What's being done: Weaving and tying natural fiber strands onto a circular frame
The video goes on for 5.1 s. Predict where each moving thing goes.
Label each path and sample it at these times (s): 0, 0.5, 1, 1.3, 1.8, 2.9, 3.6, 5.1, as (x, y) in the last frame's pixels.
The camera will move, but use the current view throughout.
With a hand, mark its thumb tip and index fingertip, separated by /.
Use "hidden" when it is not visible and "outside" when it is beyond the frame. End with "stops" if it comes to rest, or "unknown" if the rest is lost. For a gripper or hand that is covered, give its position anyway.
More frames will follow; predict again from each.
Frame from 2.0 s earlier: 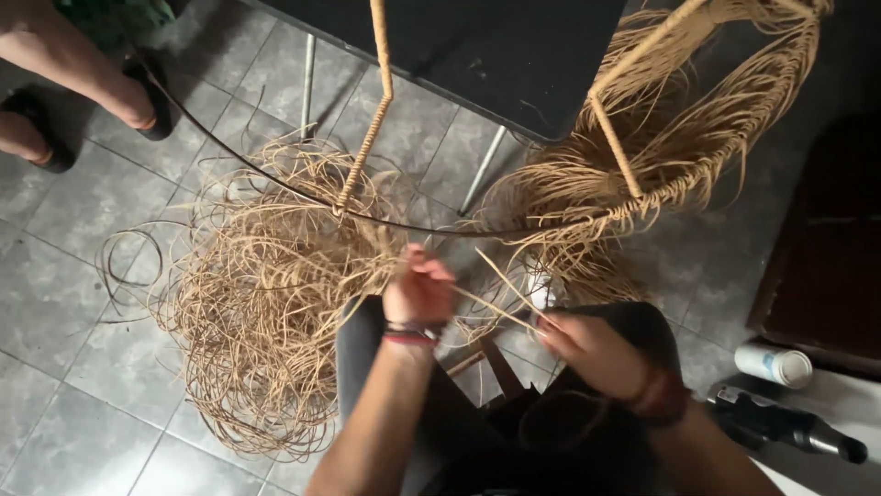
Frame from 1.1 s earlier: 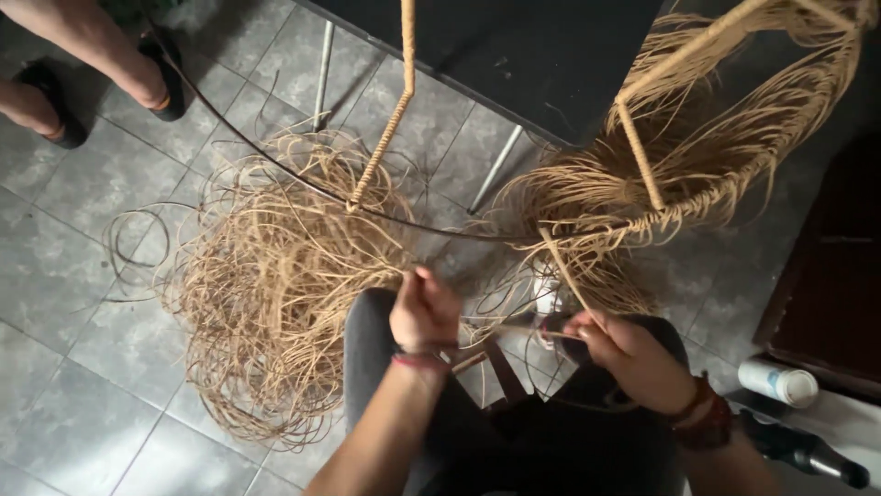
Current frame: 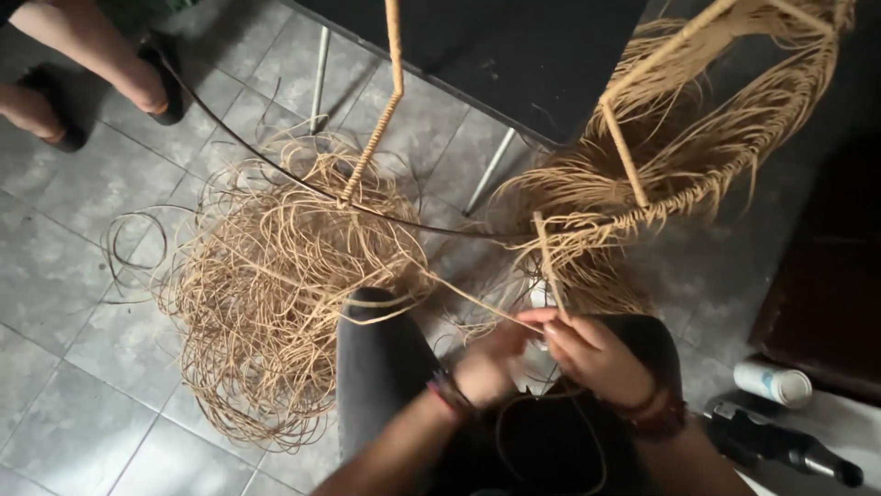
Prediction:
long tan fiber strand: (530, 328) (503, 301) (560, 334) (624, 318) (650, 356) (607, 331) (540, 309) (468, 342)
left hand: (548, 361)/(535, 331) (569, 406)/(566, 404) (555, 340)/(568, 336) (580, 361)/(581, 317) (677, 323)/(704, 315) (527, 336)/(514, 352) (444, 320)/(451, 326) (575, 383)/(571, 330)
right hand: (550, 328)/(519, 319) (527, 313)/(500, 307) (569, 320)/(537, 319) (596, 329)/(599, 363) (626, 395)/(602, 411) (683, 355)/(689, 372) (711, 349)/(716, 352) (602, 358)/(599, 353)

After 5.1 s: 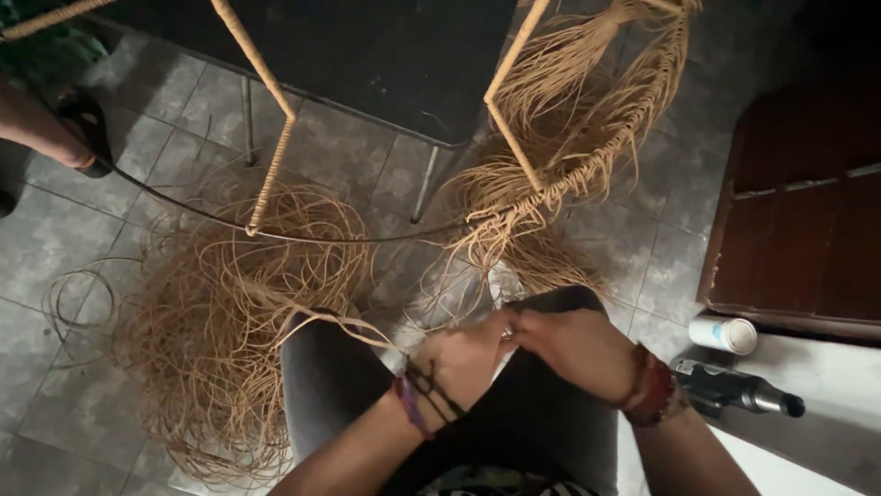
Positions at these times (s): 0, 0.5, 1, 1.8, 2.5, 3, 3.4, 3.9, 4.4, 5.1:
long tan fiber strand: (392, 344) (458, 304) (456, 276) (387, 257) (438, 269) (458, 246) (477, 276) (478, 268) (513, 284) (507, 260)
left hand: (492, 366)/(484, 317) (470, 309)/(452, 314) (453, 280)/(455, 265) (462, 257)/(441, 234) (486, 244)/(480, 240) (486, 296)/(479, 276) (467, 312)/(466, 317) (511, 306)/(506, 286) (511, 325)/(504, 317) (491, 327)/(492, 339)
right hand: (517, 338)/(518, 335) (527, 308)/(523, 312) (528, 291)/(532, 292) (458, 223)/(463, 213) (487, 273)/(490, 265) (481, 272)/(478, 272) (492, 266)/(491, 263) (490, 272)/(490, 269) (528, 252)/(523, 255) (527, 259)/(520, 264)

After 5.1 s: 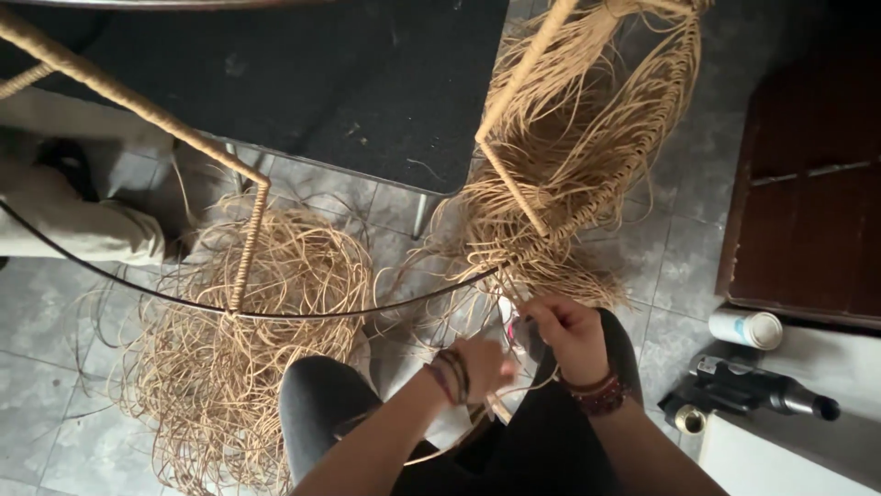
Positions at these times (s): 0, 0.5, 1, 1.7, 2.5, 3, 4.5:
long tan fiber strand: (512, 306) (509, 295) (503, 302) (483, 272) (499, 321) (528, 275) hidden
left hand: (500, 380)/(502, 389) (527, 328)/(522, 329) (515, 313)/(501, 312) (444, 216)/(467, 233) (485, 389)/(511, 384) (515, 279)/(501, 257) (295, 326)/(301, 316)
right hand: (533, 307)/(526, 311) (531, 308)/(524, 309) (522, 309)/(512, 306) (517, 325)/(515, 327) (503, 326)/(494, 332) (589, 272)/(584, 253) (333, 352)/(310, 325)

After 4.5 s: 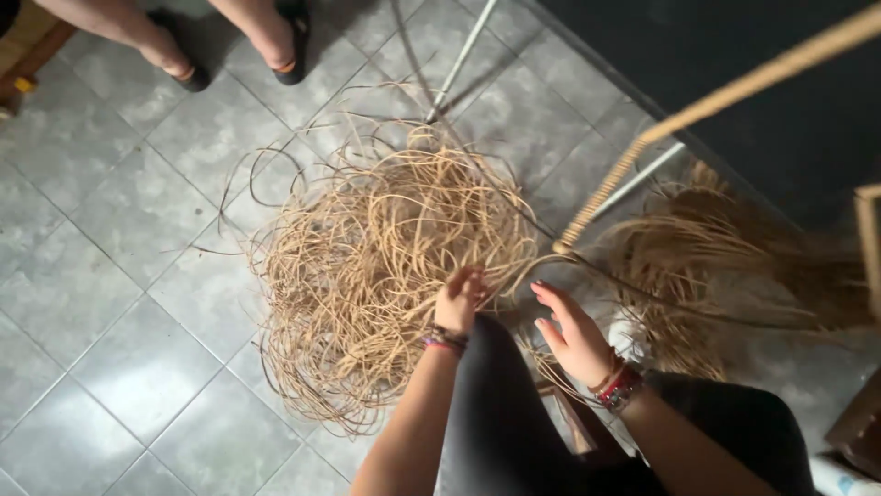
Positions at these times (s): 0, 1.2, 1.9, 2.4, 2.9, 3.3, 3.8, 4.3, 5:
long tan fiber strand: (485, 282) (604, 364) (612, 362) (678, 382) (653, 380) (763, 417) (721, 363) (687, 334) (804, 411)
left hand: (479, 275)/(483, 268) (551, 302)/(580, 287) (647, 395)/(655, 376) (672, 408)/(680, 422) (575, 305)/(594, 318) (754, 494)/outside (723, 420)/(740, 437) (717, 354)/(735, 384) (856, 441)/(872, 429)
right hand: (540, 322)/(536, 286) (676, 416)/(695, 479) (683, 404)/(667, 376) (736, 400)/(720, 400) (775, 436)/(751, 446) (791, 398)/(756, 407) (801, 406)/(761, 402) (781, 427)/(755, 424) (815, 458)/(778, 443)

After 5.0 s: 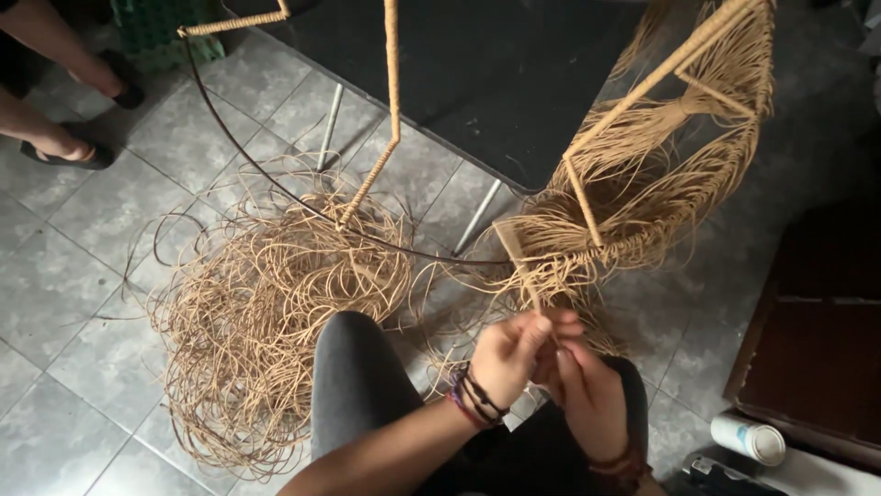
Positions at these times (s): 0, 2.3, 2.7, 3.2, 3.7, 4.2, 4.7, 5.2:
long tan fiber strand: (540, 314) (497, 319) (445, 366) (437, 380) (480, 312) (470, 294) (437, 257) (461, 259)
left hand: (546, 318)/(571, 312) (407, 321)/(404, 332) (533, 379)/(542, 352) (555, 382)/(566, 321) (465, 307)/(479, 294) (480, 306)/(472, 285) (514, 315)/(523, 287) (520, 312)/(502, 260)
right hand: (563, 353)/(548, 352) (634, 374)/(638, 380) (562, 376)/(571, 376) (549, 369)/(555, 373) (594, 359)/(590, 366) (585, 335)/(585, 336) (533, 275)/(523, 262) (514, 260)/(517, 259)

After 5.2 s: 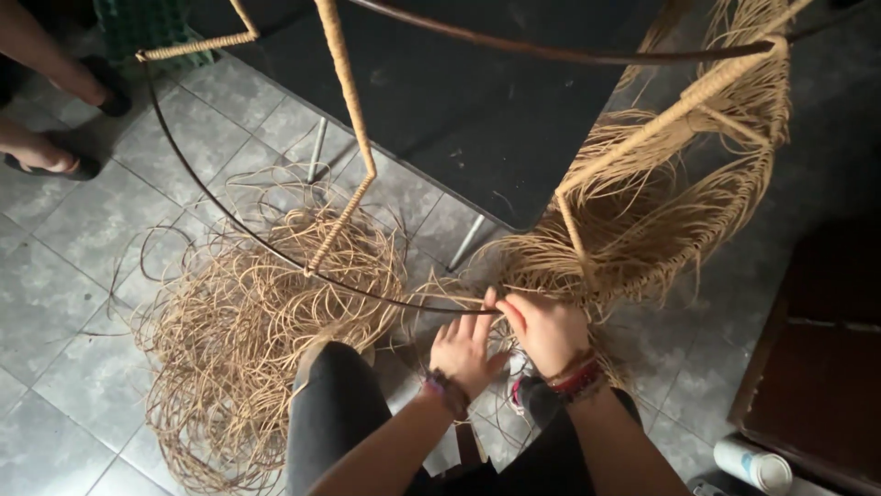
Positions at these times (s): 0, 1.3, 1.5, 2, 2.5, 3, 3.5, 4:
long tan fiber strand: (447, 296) (487, 319) (486, 321) (496, 331) (495, 337) (500, 342) (500, 349) (508, 358)
left hand: (510, 353)/(491, 298) (522, 371)/(522, 342) (525, 370)/(528, 345) (492, 375)/(506, 393) (520, 413)/(533, 415) (520, 382)/(518, 389) (538, 392)/(533, 395) (523, 385)/(518, 386)
right hand: (503, 301)/(507, 298) (527, 355)/(522, 357) (538, 350)/(529, 343) (512, 362)/(515, 354) (527, 356)/(530, 351) (525, 351)/(527, 347) (525, 350)/(527, 347) (532, 355)/(530, 352)

